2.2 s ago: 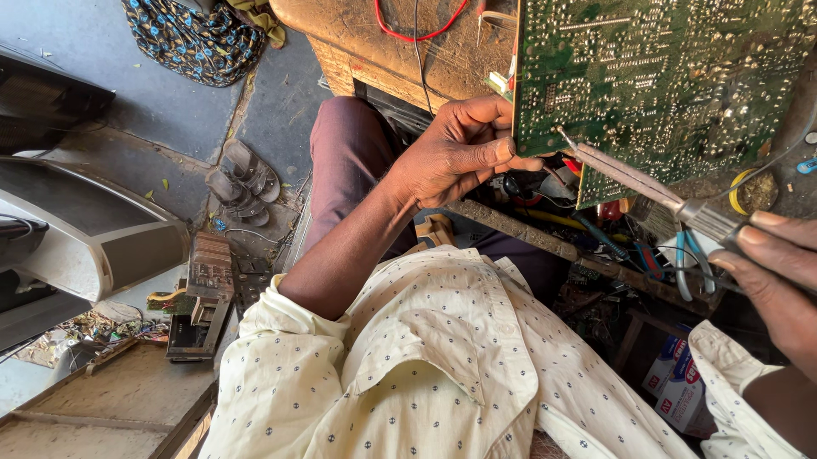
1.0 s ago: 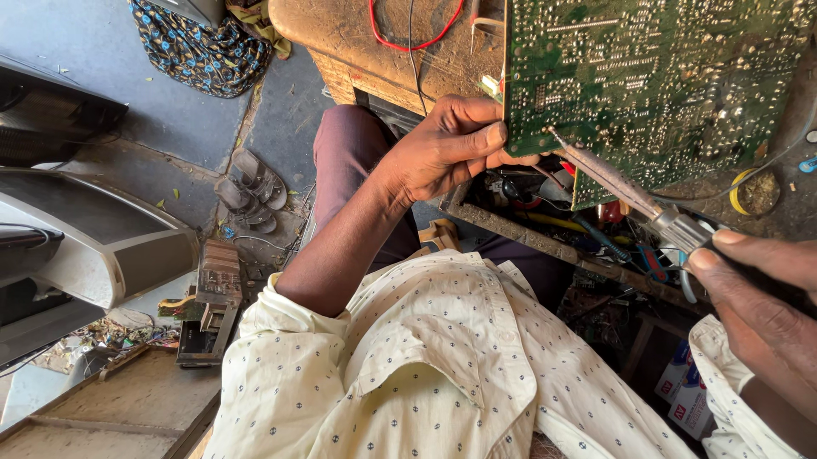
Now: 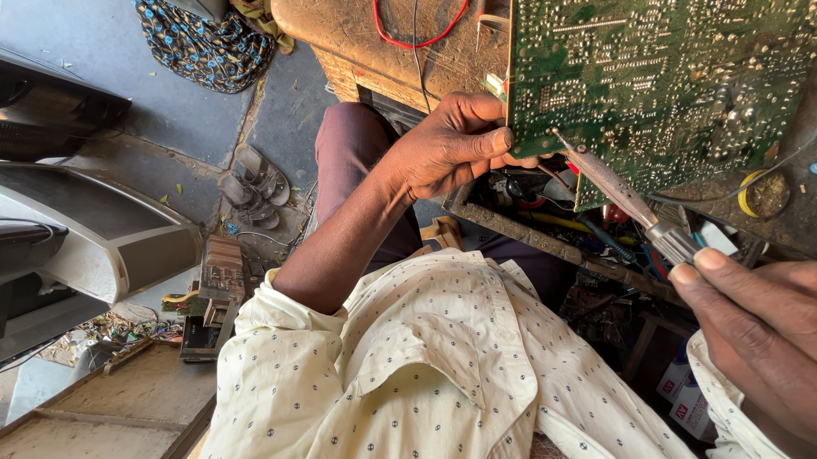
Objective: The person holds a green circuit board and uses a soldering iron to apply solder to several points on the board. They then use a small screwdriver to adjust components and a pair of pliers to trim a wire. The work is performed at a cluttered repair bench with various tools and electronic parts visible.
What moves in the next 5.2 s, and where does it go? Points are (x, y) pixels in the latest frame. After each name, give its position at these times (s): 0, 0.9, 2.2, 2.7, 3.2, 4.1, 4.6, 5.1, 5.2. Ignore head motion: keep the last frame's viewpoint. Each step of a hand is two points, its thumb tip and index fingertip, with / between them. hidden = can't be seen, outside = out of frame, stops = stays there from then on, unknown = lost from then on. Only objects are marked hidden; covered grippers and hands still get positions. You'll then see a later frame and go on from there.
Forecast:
green circuit board: (655, 82) (657, 81) (592, 76) (621, 95) (630, 81) (632, 77) (635, 74) stops
soldering iron: (652, 226) (649, 230) hidden hidden (714, 200) (682, 172) (690, 159) (714, 128) (722, 117)
left hand: (507, 139)/(533, 131) (507, 140)/(515, 151) (468, 134)/(465, 112) (471, 134)/(475, 116) (496, 152)/(498, 133) (500, 155)/(503, 135) (503, 154)/(507, 137) (507, 149)/(510, 141) (506, 149)/(511, 134)
right hand: (693, 305)/(681, 276) (685, 314)/(672, 281) outside unknown

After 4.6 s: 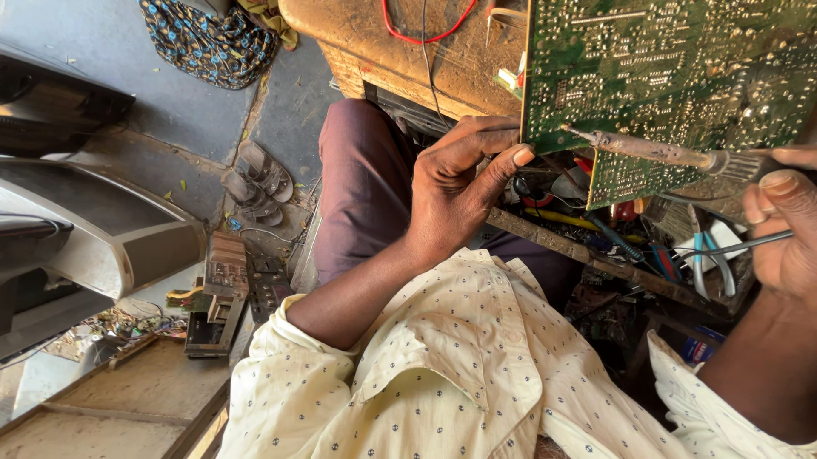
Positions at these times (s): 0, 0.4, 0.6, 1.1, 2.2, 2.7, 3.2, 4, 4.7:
green circuit board: (669, 79) (668, 77) (668, 75) (661, 75) (660, 73) (658, 72) (655, 74) stops
soldering iron: (715, 162) (739, 129) (748, 118) (752, 104) (765, 98) (762, 112) (762, 120) (750, 132) (731, 144)

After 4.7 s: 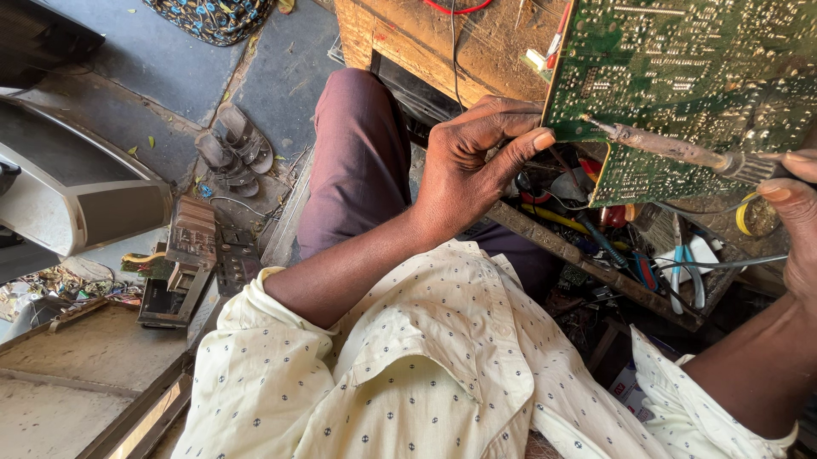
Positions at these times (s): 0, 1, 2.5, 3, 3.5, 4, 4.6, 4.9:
soldering iron: (725, 163) (723, 167) (712, 171) (712, 172) stops
left hand: (546, 142)/(550, 125) (549, 145)/(550, 121) (558, 144)/(536, 119) (558, 144)/(540, 118) (557, 143)/(547, 108) (538, 130)/(528, 129) (551, 128)/(538, 118) (543, 129)/(542, 112)
right hand: (775, 186)/(787, 174) (770, 188)/(781, 183) (758, 199)/(771, 191) (758, 201)/(769, 193) (757, 204)/(774, 198) (755, 204)/(775, 200) (748, 203)/(769, 200) (749, 204)/(767, 200)

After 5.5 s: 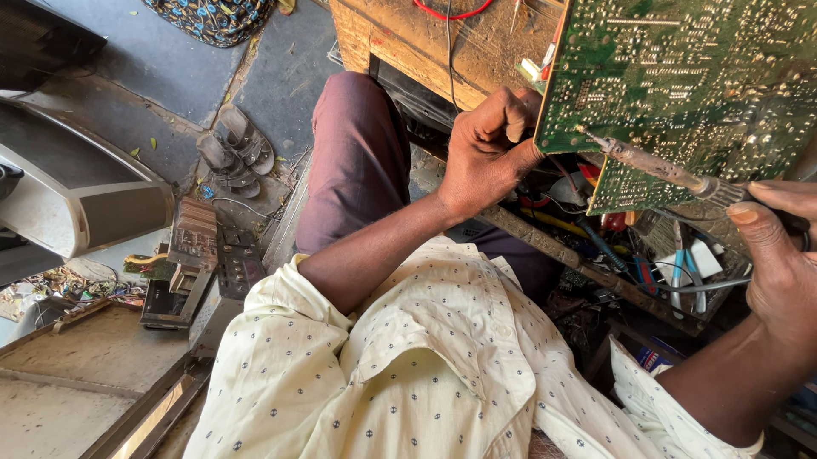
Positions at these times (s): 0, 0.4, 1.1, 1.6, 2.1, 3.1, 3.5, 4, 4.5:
soldering iron: (705, 187) (703, 190) (730, 191) (726, 194) (731, 202) (697, 207) (691, 202) (692, 206) (688, 209)
left hand: (552, 141)/(509, 142) (559, 134)/(511, 136) (558, 140)/(532, 128) (532, 122)/(536, 119) (544, 128)/(539, 123) (536, 130)/(544, 117) (531, 130)/(544, 116) (530, 130)/(547, 118) (525, 129)/(536, 111)
right hand: (742, 221)/(757, 214) (731, 198)/(756, 199) (781, 215)/(788, 204) (783, 221)/(787, 220) (786, 254)/(797, 243) (765, 256)/(772, 230) (741, 259)/(752, 224) (764, 242)/(769, 221) (762, 251)/(759, 228)

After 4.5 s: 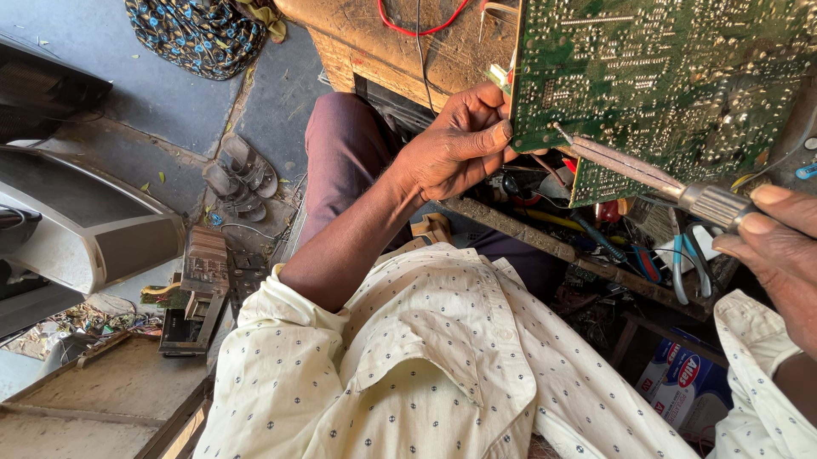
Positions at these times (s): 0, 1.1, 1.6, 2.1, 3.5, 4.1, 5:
soldering iron: (684, 195) (709, 177) (706, 181) (704, 185) (645, 200) (638, 191) (634, 192)
left hand: (506, 131)/(516, 112) (502, 112)/(539, 92) (517, 117)/(534, 118) (518, 124)/(546, 105) (517, 123)/(543, 114) (512, 123)/(535, 118) (508, 115)/(527, 121)

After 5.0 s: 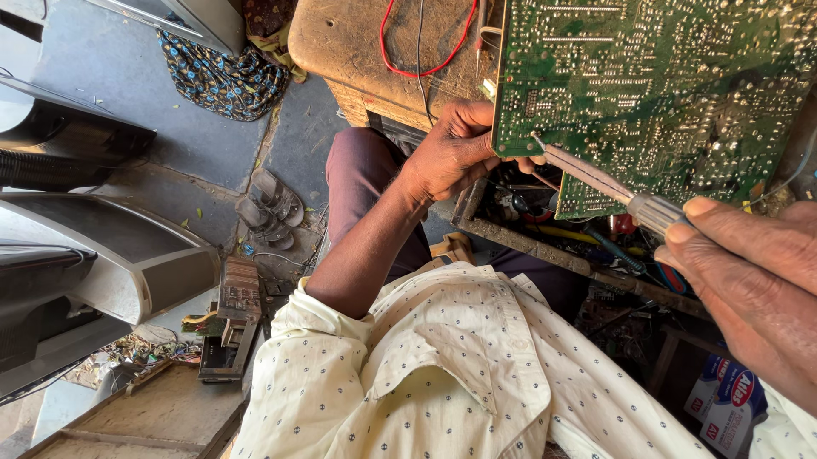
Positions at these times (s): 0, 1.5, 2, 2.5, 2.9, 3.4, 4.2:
green circuit board: (636, 94) (641, 145) stops
small blue capacitor: hidden (557, 243) (608, 248) (622, 254) (586, 249) (564, 263) (589, 255)
pliers with light blue handles: (695, 255) (695, 255) (695, 255) (695, 255) (679, 255) (669, 256) (659, 252)
left hand: (509, 137)/(528, 141) (547, 251)/(565, 233) (589, 254)/(611, 242) (600, 266)/(618, 252) (571, 261)/(587, 241) (555, 274)/(567, 249) (577, 256)/(596, 241)
right hand: (670, 273)/(672, 239) outside unknown

